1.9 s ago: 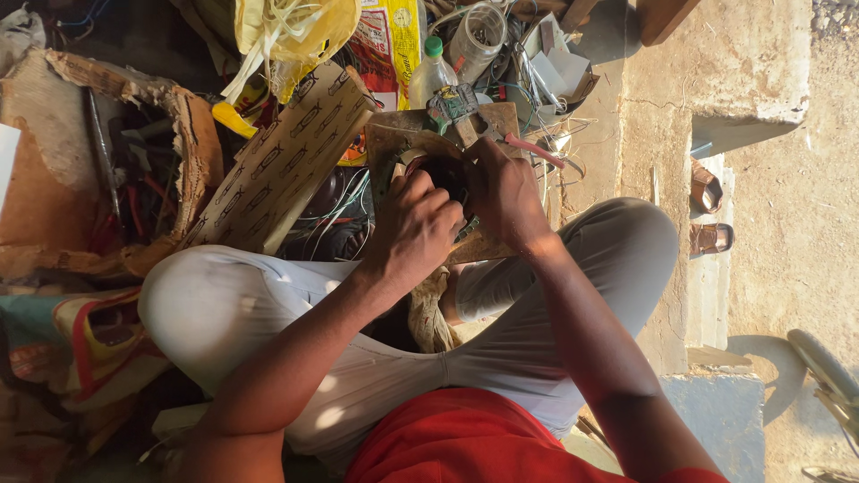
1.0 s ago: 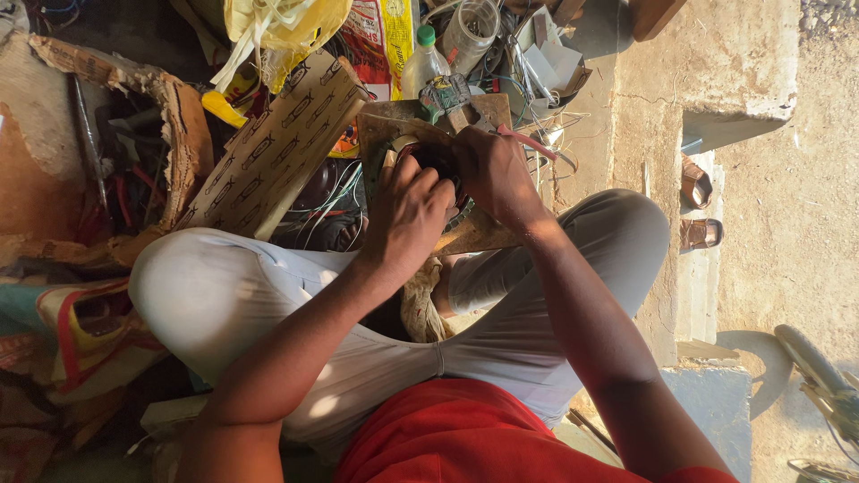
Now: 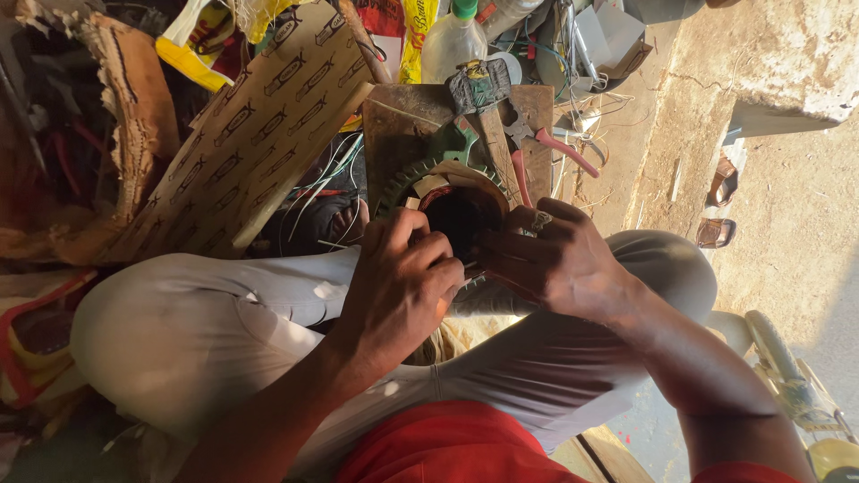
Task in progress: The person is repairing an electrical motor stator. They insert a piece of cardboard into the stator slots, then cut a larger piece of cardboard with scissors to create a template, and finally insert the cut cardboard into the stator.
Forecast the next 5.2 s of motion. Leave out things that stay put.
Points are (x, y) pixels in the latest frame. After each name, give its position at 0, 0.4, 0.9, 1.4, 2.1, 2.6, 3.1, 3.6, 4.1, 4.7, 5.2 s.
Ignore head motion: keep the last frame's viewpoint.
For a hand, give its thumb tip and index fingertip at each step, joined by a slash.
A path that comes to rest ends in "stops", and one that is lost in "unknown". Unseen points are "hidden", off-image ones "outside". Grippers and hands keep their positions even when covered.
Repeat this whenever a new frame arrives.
brown cardboard strip: (481, 180) (488, 184) (502, 216) (509, 225) (510, 229) (460, 176) (491, 187) (499, 181) (514, 185) hidden hidden
left hand: (449, 279)/(447, 283) (462, 286)/(469, 270) (471, 300)/(470, 291) (471, 305)/(468, 293) (452, 305)/(453, 292) (443, 251)/(448, 224) (488, 191)/(483, 177) (489, 165)/(493, 169) (493, 171)/(497, 163) (517, 156)/(497, 165) (502, 153)/(480, 169)
right hand: (500, 272)/(481, 262) (501, 286)/(481, 263) (499, 301)/(490, 276) (502, 308)/(488, 278) (483, 298)/(470, 276) (500, 192)/(496, 188) (508, 195)/(499, 188) (505, 193)/(507, 182) (526, 194)/(562, 179) (531, 215)/(570, 219) (529, 213)/(563, 219)

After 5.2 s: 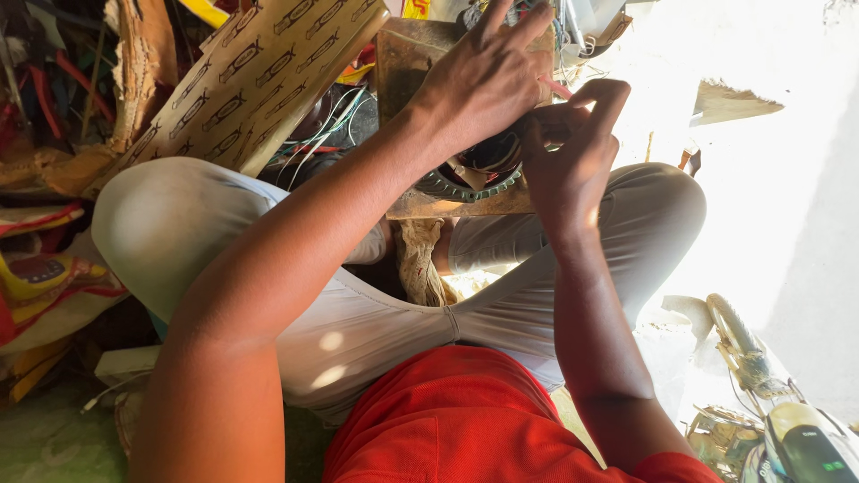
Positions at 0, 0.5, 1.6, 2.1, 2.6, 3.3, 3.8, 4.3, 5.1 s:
brown cardboard strip: hidden hidden (532, 98) (530, 91) (530, 91) (534, 96) (523, 88) (504, 88) (501, 84)
left hand: (507, 75)/(487, 90) (518, 74)/(490, 88) (520, 61)/(536, 73) (520, 72)/(531, 76) (551, 78)/(553, 64) (545, 70)/(545, 72) (538, 54)/(524, 65) (495, 50)/(497, 59) (481, 61)/(489, 69)
right hand: (541, 113)/(577, 104) (537, 117)/(578, 101) (542, 118)/(568, 91) (539, 111)/(539, 98) (541, 113)/(564, 80) (542, 114)/(573, 95) (543, 108)/(559, 78) (522, 103)/(519, 91) (525, 98)/(524, 93)

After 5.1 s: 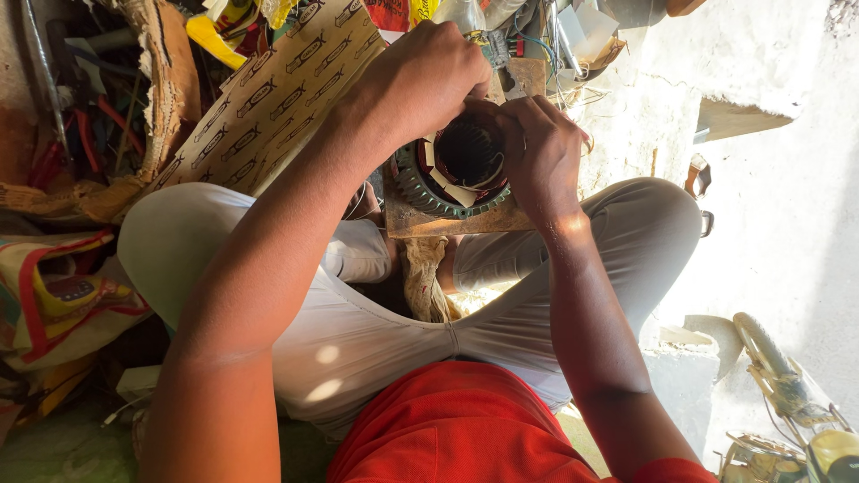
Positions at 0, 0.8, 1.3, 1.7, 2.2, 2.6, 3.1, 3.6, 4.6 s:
left hand: (464, 85)/(472, 92) (484, 91)/(490, 89) (484, 102)/(485, 94) (467, 86)/(466, 92) (467, 99)/(470, 94) (449, 106)/(448, 93) (453, 101)/(451, 98) (478, 202)/(464, 191) (481, 202)/(469, 189)
right hand: (505, 116)/(504, 111) (510, 117)/(509, 103) (509, 125)/(513, 113) (507, 121)/(508, 113) (508, 109)/(505, 107) (484, 119)/(483, 104) (486, 112)/(484, 101) (509, 191)/(494, 169) (503, 180)/(501, 161)

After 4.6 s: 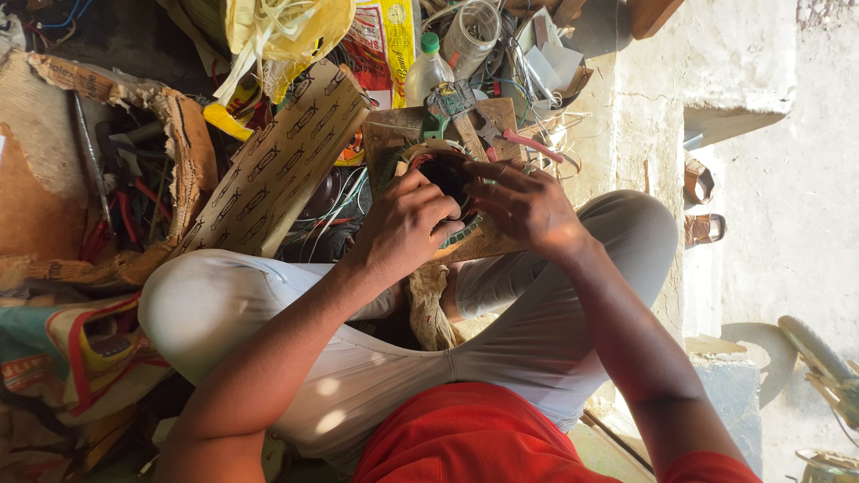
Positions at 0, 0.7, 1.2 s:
left hand: (461, 229)/(447, 219) (463, 218)/(446, 213) (475, 218)/(463, 204)
right hand: (477, 207)/(471, 190) (625, 148)/(633, 133) (553, 222)/(554, 225)

